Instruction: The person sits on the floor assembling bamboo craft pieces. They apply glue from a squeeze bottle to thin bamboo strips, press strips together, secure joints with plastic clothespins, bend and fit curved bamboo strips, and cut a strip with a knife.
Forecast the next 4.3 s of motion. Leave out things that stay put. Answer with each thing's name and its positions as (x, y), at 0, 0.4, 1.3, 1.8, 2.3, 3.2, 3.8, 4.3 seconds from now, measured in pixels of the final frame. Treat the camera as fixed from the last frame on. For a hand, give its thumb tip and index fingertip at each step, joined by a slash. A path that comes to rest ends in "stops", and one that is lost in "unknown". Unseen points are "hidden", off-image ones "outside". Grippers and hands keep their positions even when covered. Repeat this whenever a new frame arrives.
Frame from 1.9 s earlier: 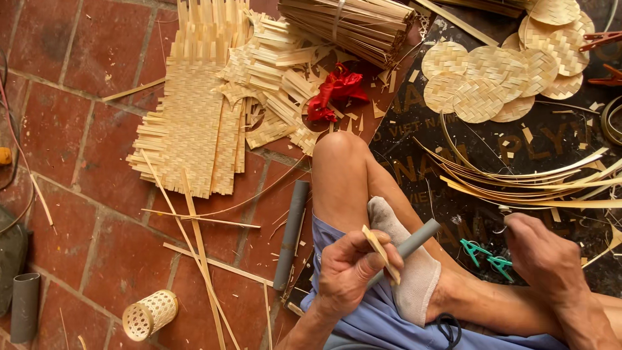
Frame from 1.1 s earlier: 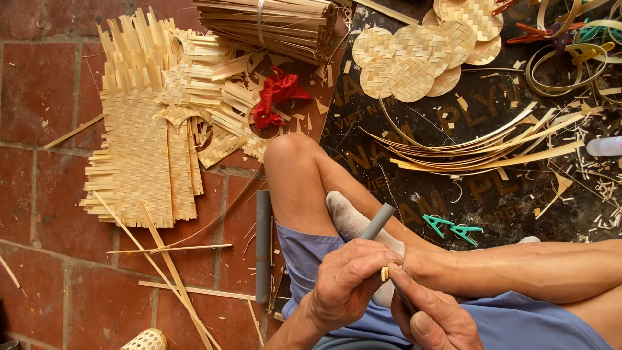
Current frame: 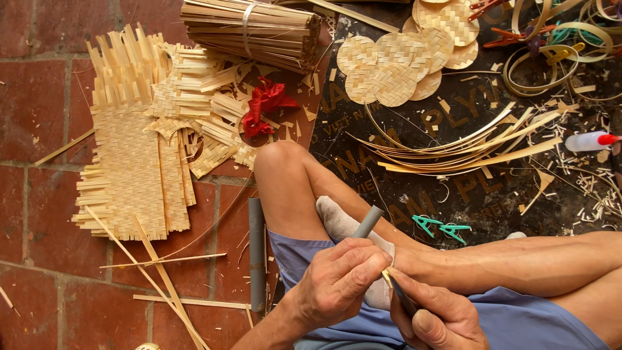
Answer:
gray plastic pipe: (363, 230) (369, 229) (371, 228) (366, 237) (350, 255) (362, 235) (359, 232) (370, 276)
short flat bamboo strip: (387, 278) (379, 278) (372, 290) (372, 292) (320, 282) (355, 238) (350, 238) (362, 274)
knife with red handle: (404, 299) (397, 304) (389, 318) (390, 316) (496, 290) (478, 203) (469, 204) (469, 204)
left hand: (376, 273)/(384, 255) (382, 265)/(382, 250) (385, 273)/(382, 261) (379, 275)/(376, 262) (322, 288)/(323, 261) (356, 254)/(349, 239) (353, 253)/(350, 236) (362, 273)/(367, 253)
right hand: (424, 324)/(396, 278) (400, 328)/(390, 279) (404, 346)/(379, 291) (395, 336)/(392, 289) (521, 259)/(515, 215) (420, 199)/(423, 168) (368, 220)/(359, 200) (379, 227)/(373, 209)

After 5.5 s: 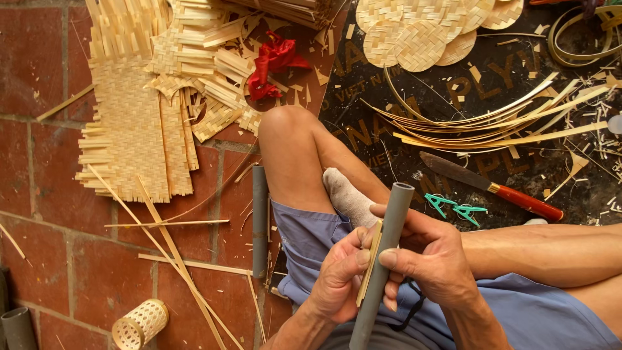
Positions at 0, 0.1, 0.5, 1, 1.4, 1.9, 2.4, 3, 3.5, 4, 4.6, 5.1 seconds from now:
gray plastic pipe: (382, 267) (382, 264) (387, 251) (461, 251) (468, 257) (472, 263) (419, 251) (377, 252) (352, 239) (383, 230) (401, 237) (405, 240)
short flat bamboo strip: (369, 263) (372, 259) (380, 253) (445, 273) (450, 280) (460, 282) (413, 264) (366, 261) (342, 246) (372, 237) (395, 247) (399, 252)
glue squeeze bottle with red cap: (615, 124) (615, 124) (615, 124) (615, 124) (615, 124) (615, 124) (615, 124) (615, 124) outside outside (451, 301) (452, 308)
left hand: (365, 251)/(372, 245) (365, 248)/(375, 242) (372, 252)/(360, 245) (416, 300)/(398, 261) (420, 300)/(406, 265) (423, 306)/(414, 290) (408, 290)/(399, 236) (364, 250)/(388, 220) (341, 238)/(362, 207) (365, 240)/(379, 192) (395, 252)/(401, 202) (401, 259)/(405, 211)
right hand: (388, 254)/(377, 210) (392, 248)/(379, 207) (389, 243)/(386, 202) (462, 273)/(456, 230) (475, 276)/(465, 232) (484, 286)/(477, 240) (403, 273)/(413, 232) (614, 164)/(619, 160) (613, 135)/outside (532, 228)/(575, 195) (450, 284)/(483, 239) (458, 291)/(477, 258)

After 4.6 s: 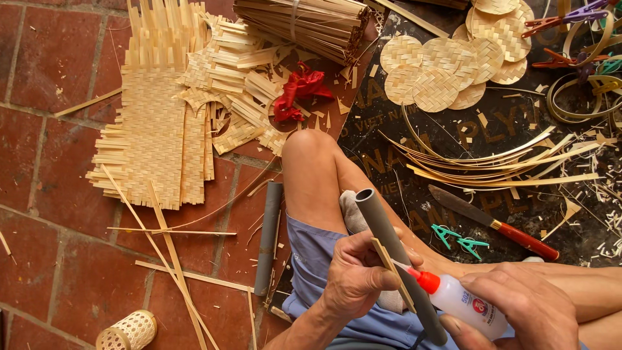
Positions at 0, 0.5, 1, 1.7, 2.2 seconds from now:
gray plastic pipe: (399, 265) (403, 268) (388, 260) (384, 256) (374, 251)
short flat bamboo strip: (394, 274) (397, 279) (378, 263) (372, 256) (361, 249)
glue squeeze bottle with red cap: (464, 304) (459, 315) (452, 314) (459, 330) (501, 321)
left hand: (394, 279)/(400, 233) (399, 286)/(403, 241) (372, 266)/(381, 223) (362, 253)/(372, 214) (360, 247)/(374, 210)
right hand: (442, 313)/(473, 273) (448, 320)/(466, 291) (442, 326)/(461, 294) (451, 343)/(470, 305) (499, 337)/(507, 293)

